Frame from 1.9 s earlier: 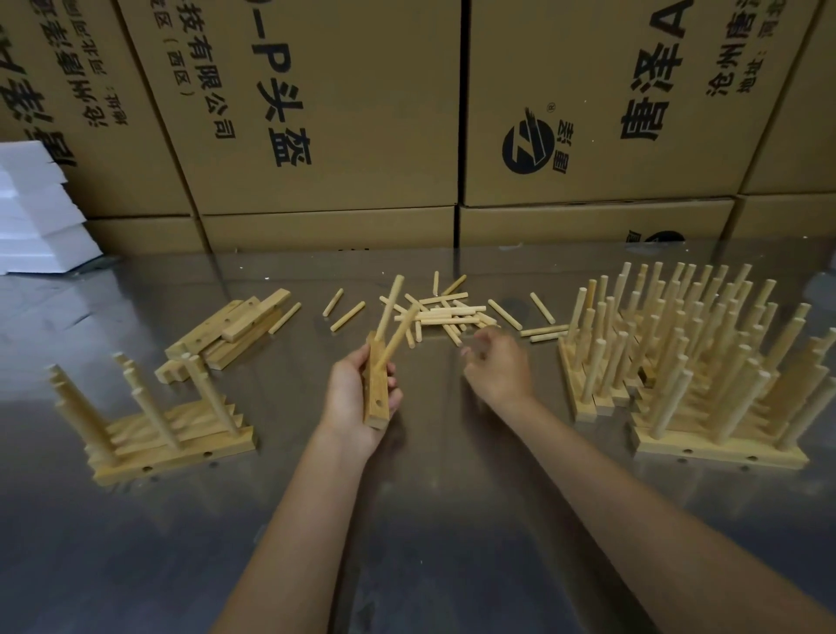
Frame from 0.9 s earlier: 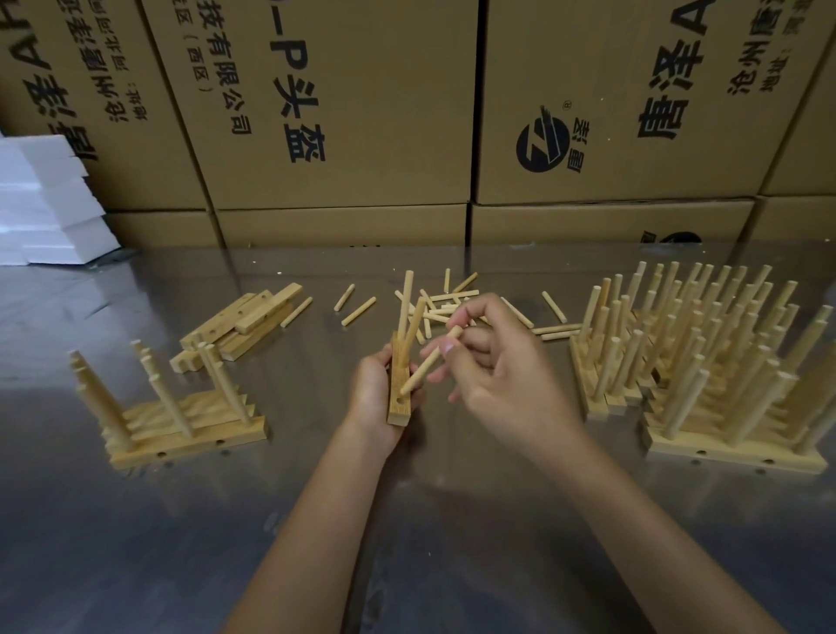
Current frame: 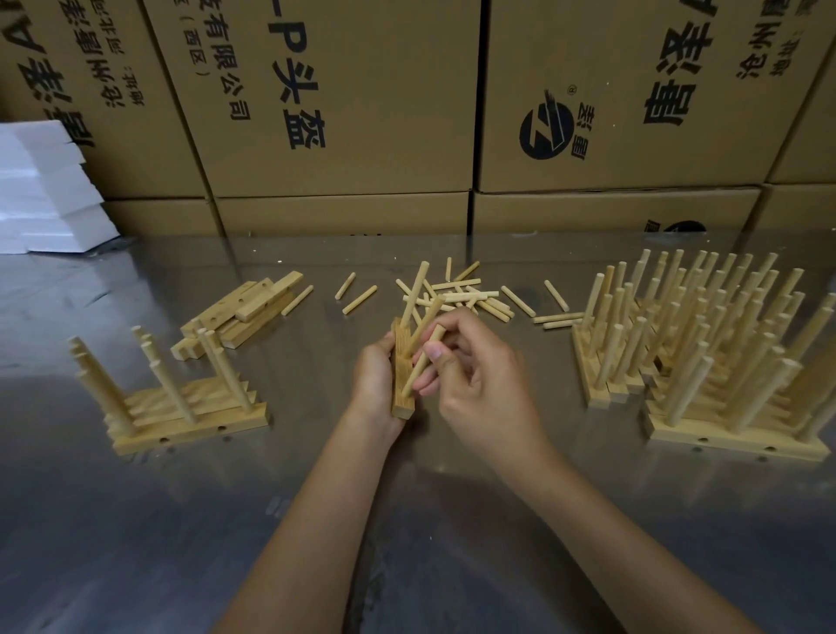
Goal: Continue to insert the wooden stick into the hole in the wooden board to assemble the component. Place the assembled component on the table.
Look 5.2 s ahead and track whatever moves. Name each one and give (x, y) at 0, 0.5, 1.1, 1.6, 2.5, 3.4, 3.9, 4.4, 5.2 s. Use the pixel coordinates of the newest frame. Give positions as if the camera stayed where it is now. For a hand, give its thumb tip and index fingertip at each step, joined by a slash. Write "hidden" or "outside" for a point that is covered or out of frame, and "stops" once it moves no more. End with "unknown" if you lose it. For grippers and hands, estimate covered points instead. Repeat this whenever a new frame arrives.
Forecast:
wooden board with three holes: (402, 371) (400, 365) (454, 361) (625, 443) (657, 407) (683, 425) stops
wooden stick: (423, 359) (428, 347) (518, 350) (747, 419) (774, 393) (785, 393) stops
wooden board with three holes: (269, 295) (269, 295) (269, 295) (269, 295) (269, 295) (269, 295) (269, 295) (305, 268) (398, 340)
left hand: (398, 333)/(429, 339) (387, 331)/(420, 337) (420, 331)/(427, 323) (604, 459)/(576, 444) (637, 406)/(613, 382) (361, 347)/(371, 326) (304, 334)/(286, 321) (306, 330)/(292, 320) (391, 311)/(419, 318)
right hand: (435, 346)/(425, 347) (414, 348)/(436, 326) (492, 396)/(510, 412) (706, 466)/(727, 471) (726, 426)/(784, 418) (407, 371)/(399, 365) (290, 329)/(249, 273) (303, 279)/(297, 266) (453, 278)/(453, 280)

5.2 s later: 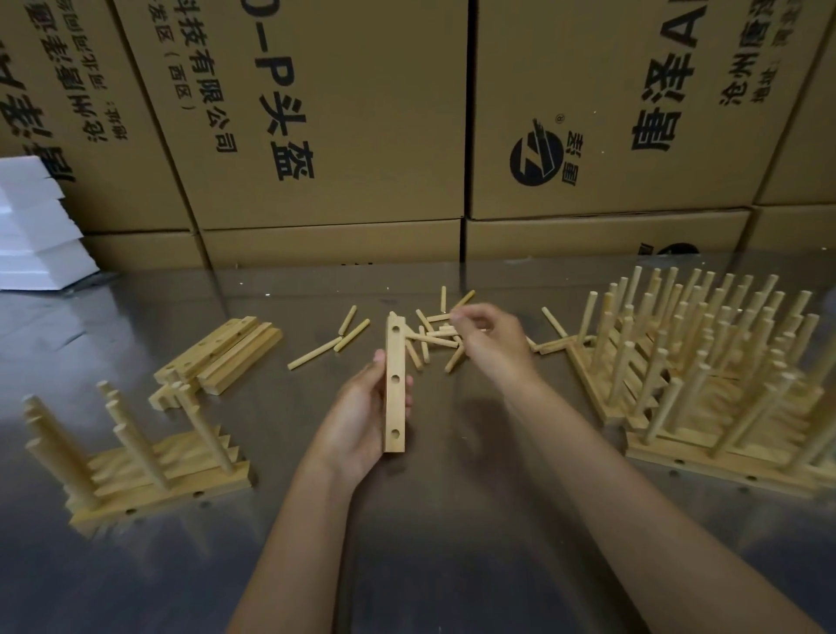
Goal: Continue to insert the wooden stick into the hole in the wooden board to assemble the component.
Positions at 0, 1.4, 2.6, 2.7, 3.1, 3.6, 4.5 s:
wooden board with three holes: (395, 383) (435, 432) (438, 423) (419, 417) (424, 427) (434, 427) (350, 404)
wooden stick: (440, 318) (496, 379) (490, 376) (492, 364) (490, 371) (507, 388) (389, 335)
left hand: (386, 352)/(416, 357) (464, 377)/(482, 358) (459, 377)/(468, 345) (442, 370)/(451, 344) (457, 381)/(473, 354) (464, 383)/(477, 352) (353, 358)/(361, 341)
right hand: (451, 314)/(450, 315) (498, 390)/(485, 372) (497, 386)/(493, 397) (504, 372)/(500, 379) (497, 385)/(492, 370) (505, 393)/(501, 395) (484, 392)/(480, 367)

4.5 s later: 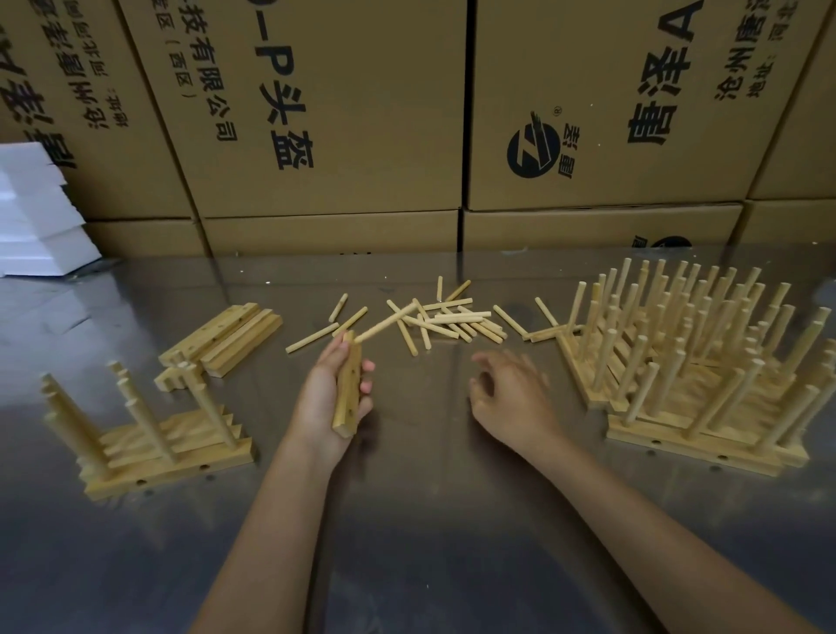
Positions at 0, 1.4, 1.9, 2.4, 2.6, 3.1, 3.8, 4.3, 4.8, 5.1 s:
wooden board with three holes: (347, 386) (402, 393) (405, 398) (394, 390) (388, 388) (399, 393) (404, 395) (359, 371) stops
wooden stick: (385, 322) (447, 327) (453, 340) (433, 324) (424, 318) (446, 329) (453, 336) (363, 292) (356, 291) (369, 292)
wooden stick: hidden (422, 381) (424, 388) (433, 372) (451, 336) (437, 383) (429, 384) (373, 324) (365, 322) (376, 324)
wooden stick: hidden hidden hidden hidden hidden hidden hidden (405, 339) (396, 351) (432, 370)
left hand: (350, 343)/(358, 327) (405, 344)/(426, 354) (408, 350)/(430, 356) (392, 343)/(412, 357) (384, 343)/(405, 360) (403, 344)/(423, 358) (406, 348)/(431, 358) (346, 335)/(368, 333) (342, 335)/(366, 334) (352, 334)/(376, 339)
right hand: (475, 377)/(473, 353) (437, 382)/(417, 376) (432, 383)/(421, 393) (442, 380)/(439, 377) (438, 351)/(453, 355) (434, 387)/(421, 381) (438, 387)/(425, 377) (446, 363)/(437, 350) (420, 350)/(420, 352) (447, 390)/(449, 386)

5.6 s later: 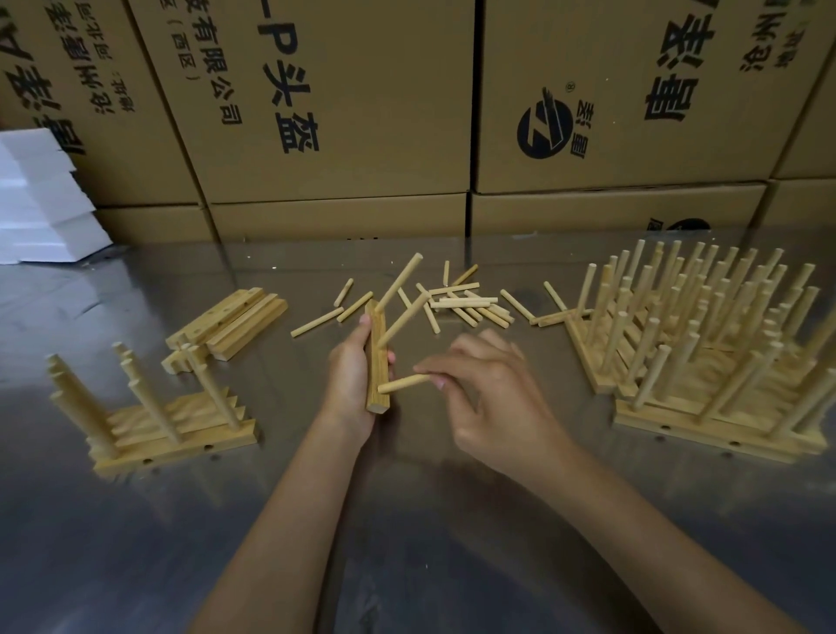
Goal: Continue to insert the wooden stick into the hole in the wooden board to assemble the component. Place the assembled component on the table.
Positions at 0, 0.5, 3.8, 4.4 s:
wooden board with three holes: (378, 358) (386, 363) (162, 457) (162, 457)
wooden stick: (398, 282) (417, 292) (204, 396) (204, 396)
wooden stick: (404, 319) (422, 332) (138, 411) (138, 411)
wooden stick: (406, 383) (406, 393) (64, 433) (64, 433)
left hand: (369, 316)/(389, 319) (379, 317)/(399, 334) (352, 361)/(338, 335) (294, 325)/(263, 317)
right hand: (441, 377)/(415, 367) (428, 387)/(408, 386) (449, 348)/(443, 346) (453, 353)/(441, 356)

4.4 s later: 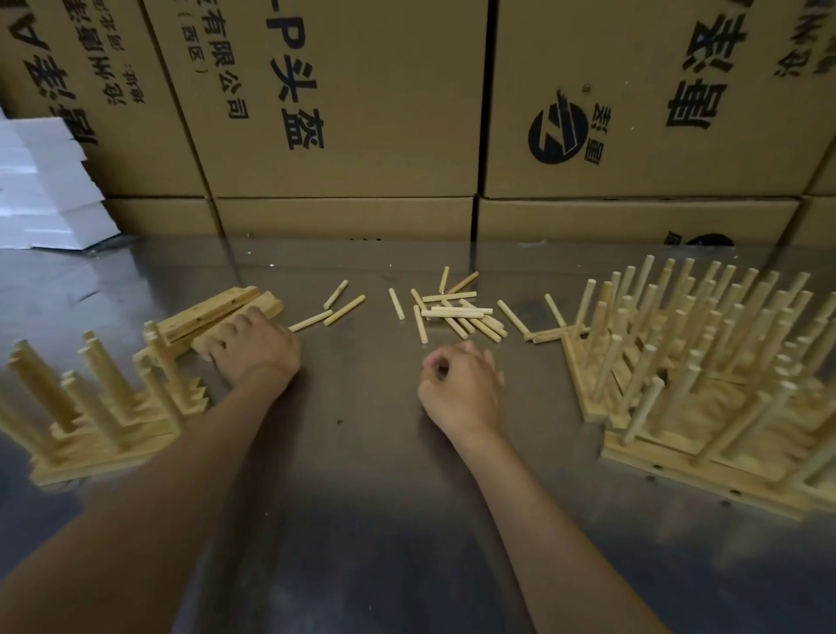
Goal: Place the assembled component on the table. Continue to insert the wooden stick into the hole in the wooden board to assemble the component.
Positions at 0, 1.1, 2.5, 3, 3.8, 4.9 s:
wooden board with three holes: (244, 322) (334, 371) (376, 403) (393, 432) (402, 439) (334, 378)
wooden stick: hidden hidden (461, 379) (473, 392) (476, 400) (365, 300)
left hand: (277, 326)/(247, 317) (331, 333)/(356, 334) (398, 352)/(415, 338) (436, 376)/(455, 358) (441, 383)/(460, 376) (337, 338)/(357, 335)
right hand: (436, 367)/(423, 368) (432, 336)/(426, 324) (474, 401)/(467, 393) (489, 401)/(481, 408) (491, 405)/(475, 407) (438, 338)/(437, 336)

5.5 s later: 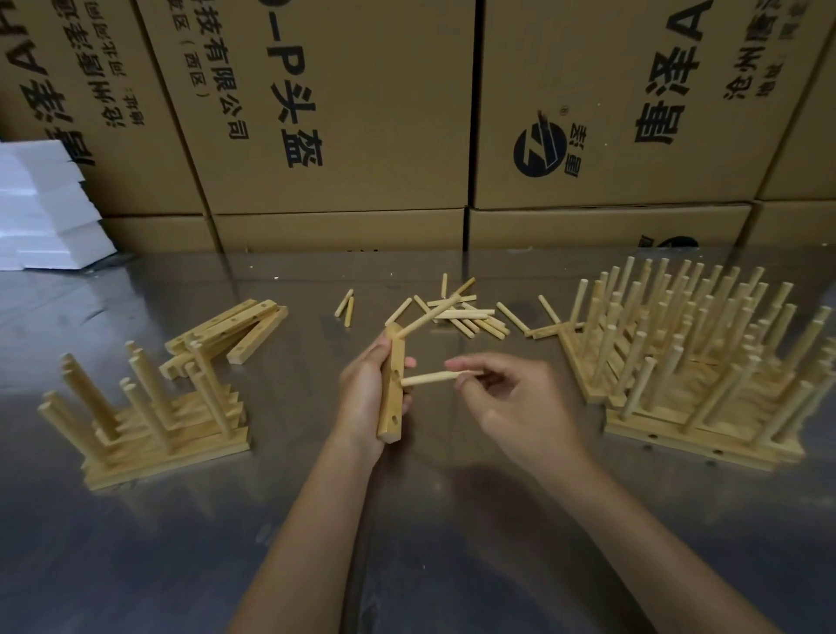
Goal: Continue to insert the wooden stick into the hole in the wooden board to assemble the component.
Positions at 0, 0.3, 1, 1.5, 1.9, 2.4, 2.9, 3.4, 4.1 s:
wooden board with three holes: (392, 384) (406, 389) (414, 393) (371, 376) (377, 374) (374, 373) (385, 376) (387, 377) (390, 364)
wooden stick: (428, 315) (455, 325) (460, 329) (378, 293) (383, 294) (379, 293) (404, 297) (412, 301) (376, 291)
wooden stick: (435, 378) (449, 374) (453, 373) (378, 332) (389, 329) (381, 330) (406, 336) (413, 345) (400, 321)
wooden stick: hidden hidden hidden hidden hidden (451, 288) (417, 390) (413, 387) (428, 351)
left hand: (389, 341)/(400, 331) (411, 344)/(421, 333) (417, 349)/(426, 340) (368, 340)/(385, 337) (371, 339)/(389, 337) (368, 340)/(386, 338) (382, 336)/(405, 349) (383, 336)/(399, 338) (368, 338)/(374, 325)
right hand: (459, 380)/(441, 367) (471, 371)/(455, 359) (456, 360)/(459, 375) (456, 362)/(450, 346) (419, 298)/(432, 302) (443, 295)/(438, 310) (405, 396)/(403, 398) (396, 394)/(403, 398) (404, 404)/(419, 408)

